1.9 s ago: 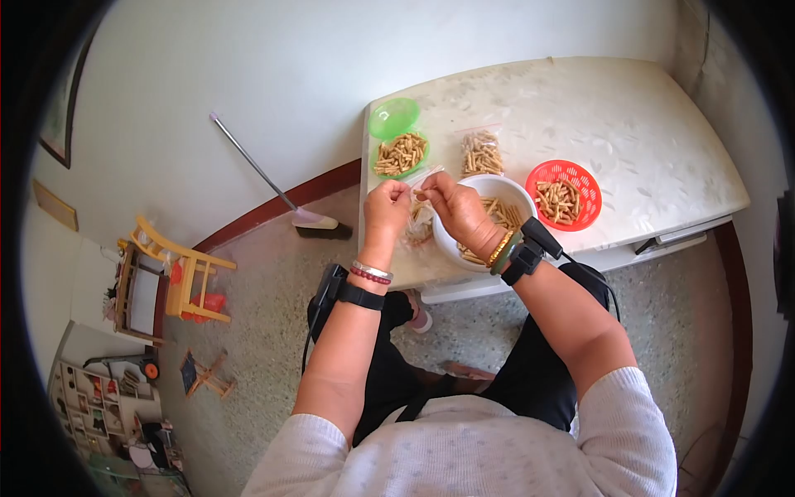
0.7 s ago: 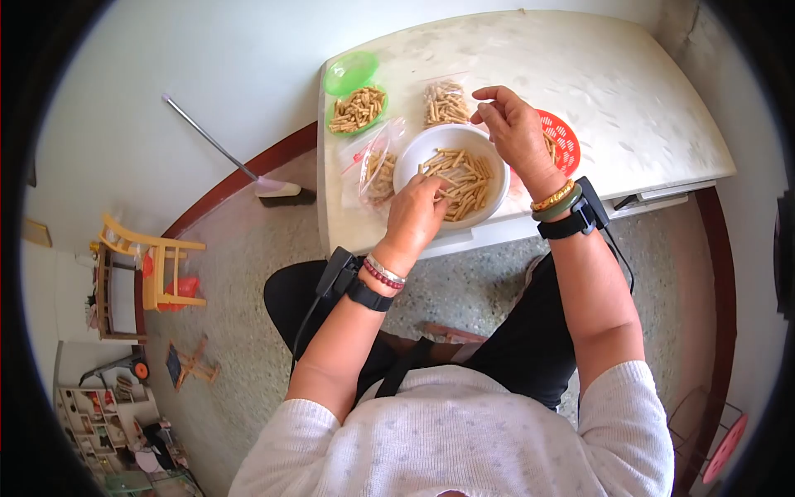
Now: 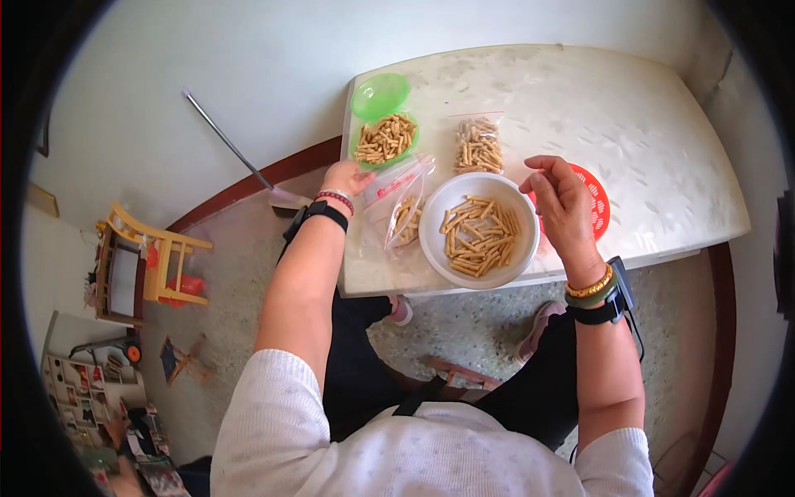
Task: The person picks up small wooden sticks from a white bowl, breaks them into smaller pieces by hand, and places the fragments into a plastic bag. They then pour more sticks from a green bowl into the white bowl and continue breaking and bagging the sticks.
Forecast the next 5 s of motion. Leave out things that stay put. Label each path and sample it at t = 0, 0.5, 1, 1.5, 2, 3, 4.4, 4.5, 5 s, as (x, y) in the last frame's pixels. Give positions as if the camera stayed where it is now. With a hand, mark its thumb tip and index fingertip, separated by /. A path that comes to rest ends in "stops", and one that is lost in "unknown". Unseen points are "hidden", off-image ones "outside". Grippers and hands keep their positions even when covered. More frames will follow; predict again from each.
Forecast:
large green plastic bowl: (385, 140) (384, 138) (385, 84) (490, 188) (498, 232) (479, 231) (544, 164) (544, 160) (419, 91)
left hand: (358, 162)/(359, 162) (366, 158)/(367, 155) (356, 108)/(362, 102) (440, 196)/(451, 185) (465, 247)/(469, 235) (475, 248)/(453, 210) (459, 257)/(459, 231) (456, 274)/(464, 251) (343, 234)/(354, 222)
right hand: (534, 176)/(528, 166) (528, 182)/(521, 177) (528, 177)/(522, 164) (585, 169)/(547, 170) (550, 192)/(524, 198) (509, 201)/(507, 174) (584, 179)/(579, 160) (572, 188)/(576, 164) (461, 94)/(461, 105)

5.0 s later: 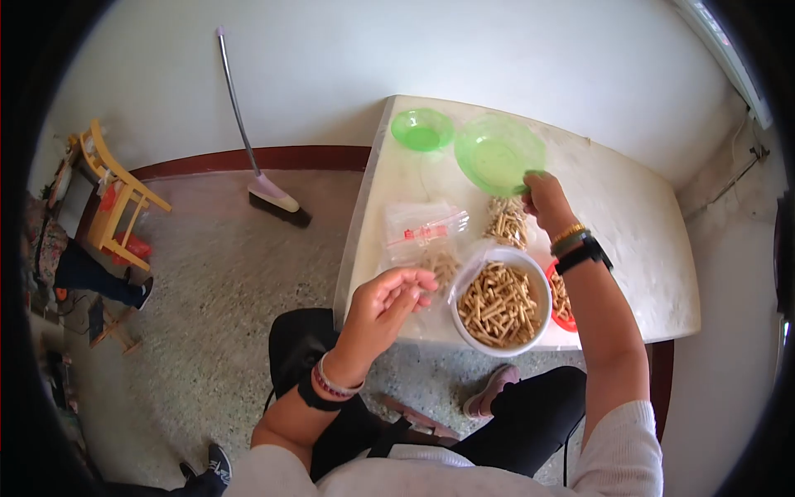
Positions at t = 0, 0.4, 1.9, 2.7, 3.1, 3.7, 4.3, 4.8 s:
large green plastic bowl: (499, 155) (422, 124) (450, 114) stops
left hand: (417, 288)/(429, 278) (369, 263)/(381, 253) (446, 332)/(458, 311) (487, 338)/(497, 317) (485, 324)/(495, 310) (494, 306)/(495, 303) (517, 321)/(521, 319) (524, 328)/(530, 327)
right hand: (529, 173)/(524, 182) (443, 134)/(443, 139) (564, 219)/(568, 184) unknown

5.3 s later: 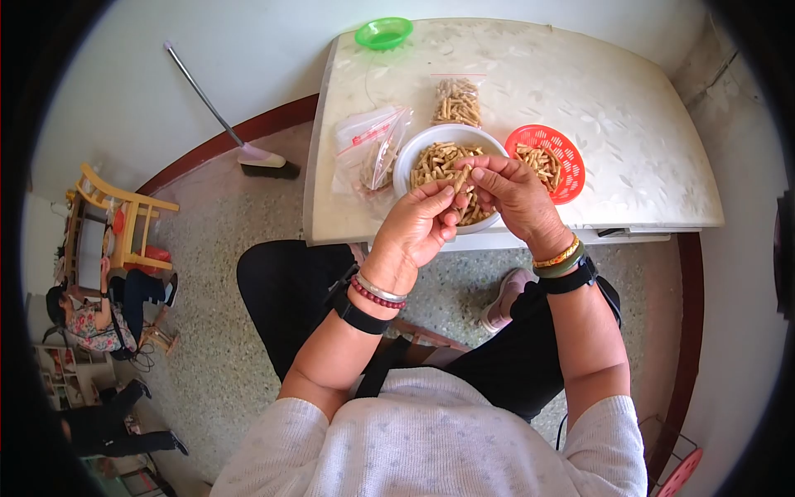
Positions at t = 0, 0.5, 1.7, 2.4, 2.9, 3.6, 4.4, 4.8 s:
small wooden stick: (461, 179) (458, 176) (456, 179) (454, 190) (461, 194) (394, 128) hidden hidden
left hand: (448, 185)/(457, 184) (432, 171)/(448, 175) (439, 185)/(439, 185) (445, 197)/(441, 187) (436, 202)/(430, 190) (378, 147)/(380, 149) (361, 135)/(364, 138) (375, 145)/(376, 141)
right hand: (473, 172)/(459, 166) (480, 166)/(467, 161) (480, 177)/(469, 166) (469, 186)/(470, 186) (476, 189)/(479, 191) (420, 121)/(408, 130) (402, 145)/(396, 134) (455, 130)/(451, 124)

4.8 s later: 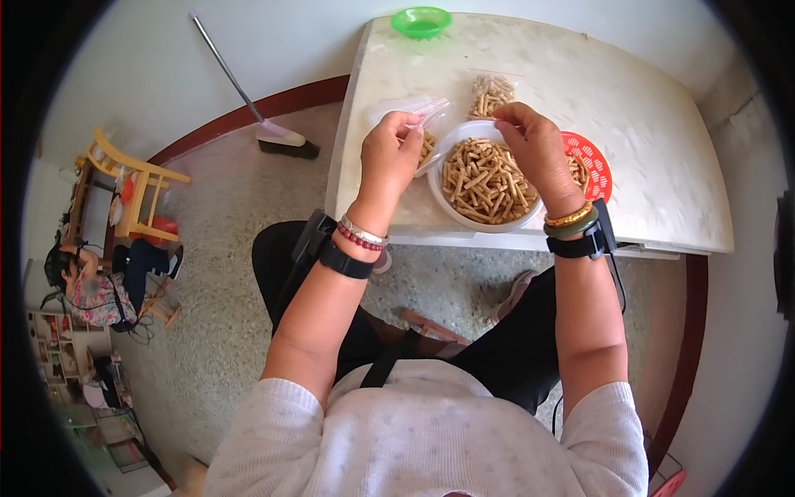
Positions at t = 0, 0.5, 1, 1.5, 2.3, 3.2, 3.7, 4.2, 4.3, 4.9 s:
small wooden stick: hidden hidden (506, 174) (492, 188) (489, 195) (477, 195) (482, 165) (424, 147) hidden hidden
left hand: (418, 131)/(419, 127) (471, 212)/(479, 199) (461, 200)/(466, 195) (463, 185)/(477, 194) (480, 208)/(476, 196) (465, 198)/(464, 194) (444, 179)/(433, 166) (411, 146)/(407, 144) (403, 144)/(402, 143) (442, 161)/(440, 146)
right hand: (501, 126)/(497, 119) (522, 172)/(523, 172) (510, 173)/(518, 173) (509, 182)/(505, 173) (509, 179)/(505, 192) (491, 191)/(491, 191) (484, 163)/(489, 162) (435, 150)/(441, 140) (426, 148)/(430, 139) (529, 132)/(529, 121)

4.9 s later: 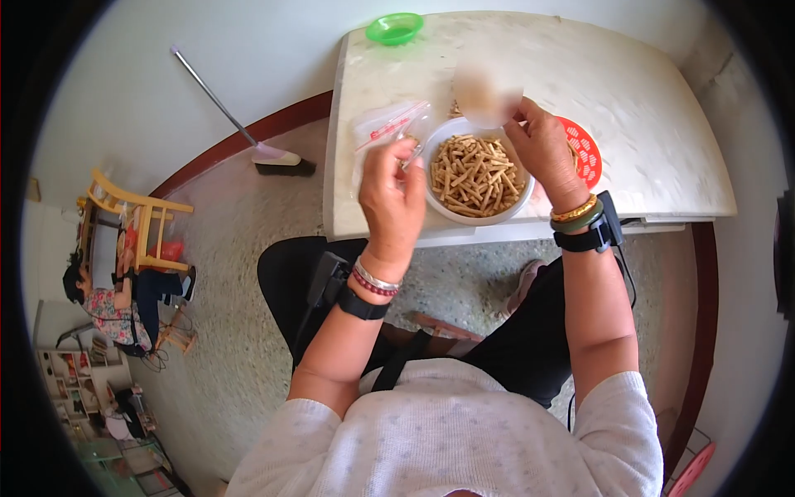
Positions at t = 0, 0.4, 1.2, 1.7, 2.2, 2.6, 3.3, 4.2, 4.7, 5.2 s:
small wooden stick: hidden hidden (464, 170) (455, 189) (452, 182) (457, 185) (456, 189) hidden hidden hidden
left hand: (419, 161)/(415, 147) (491, 173)/(490, 160) (451, 179)/(449, 170) (439, 186)/(446, 185) (441, 190)/(439, 181) (442, 194)/(442, 185) (444, 197)/(442, 190) (390, 144)/(386, 142) (390, 148)/(385, 141) (482, 173)/(488, 168)
right hand: (503, 121)/(502, 110) (530, 141)/(529, 132) (484, 178)/(483, 174) (473, 189)/(477, 184) (466, 186)/(470, 182) (474, 182)/(469, 175) (472, 186)/(469, 182) (415, 146)/(416, 138) (466, 113)/(463, 101) (524, 125)/(524, 112)

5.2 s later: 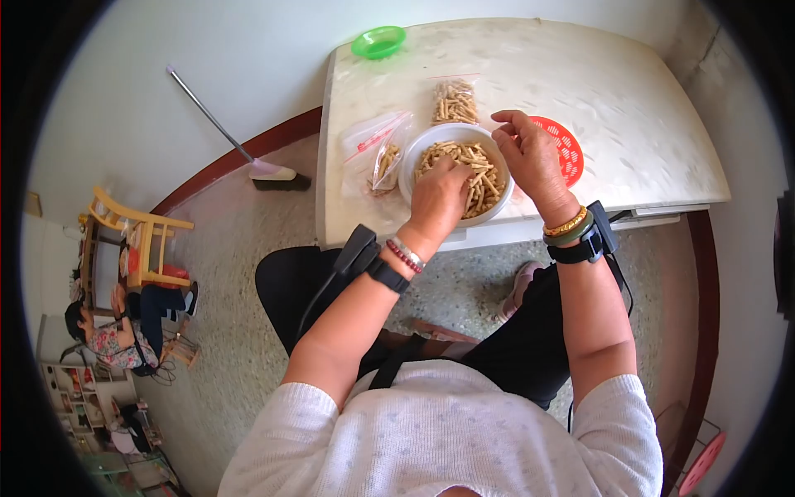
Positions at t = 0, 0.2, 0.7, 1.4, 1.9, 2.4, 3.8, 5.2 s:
left hand: (462, 182)/(468, 176) (467, 176)/(468, 176) (431, 174)/(434, 170) (442, 191)/(445, 184) (422, 190)/(435, 194) (431, 197)/(431, 192) (411, 179)/(411, 172) (449, 184)/(455, 186)
right hand: (498, 133)/(498, 119) (500, 134)/(500, 121) (489, 147)/(489, 139) (461, 174)/(451, 169) (467, 186)/(459, 182) (465, 190)/(458, 180) (463, 122)/(463, 114) (462, 187)/(464, 178)

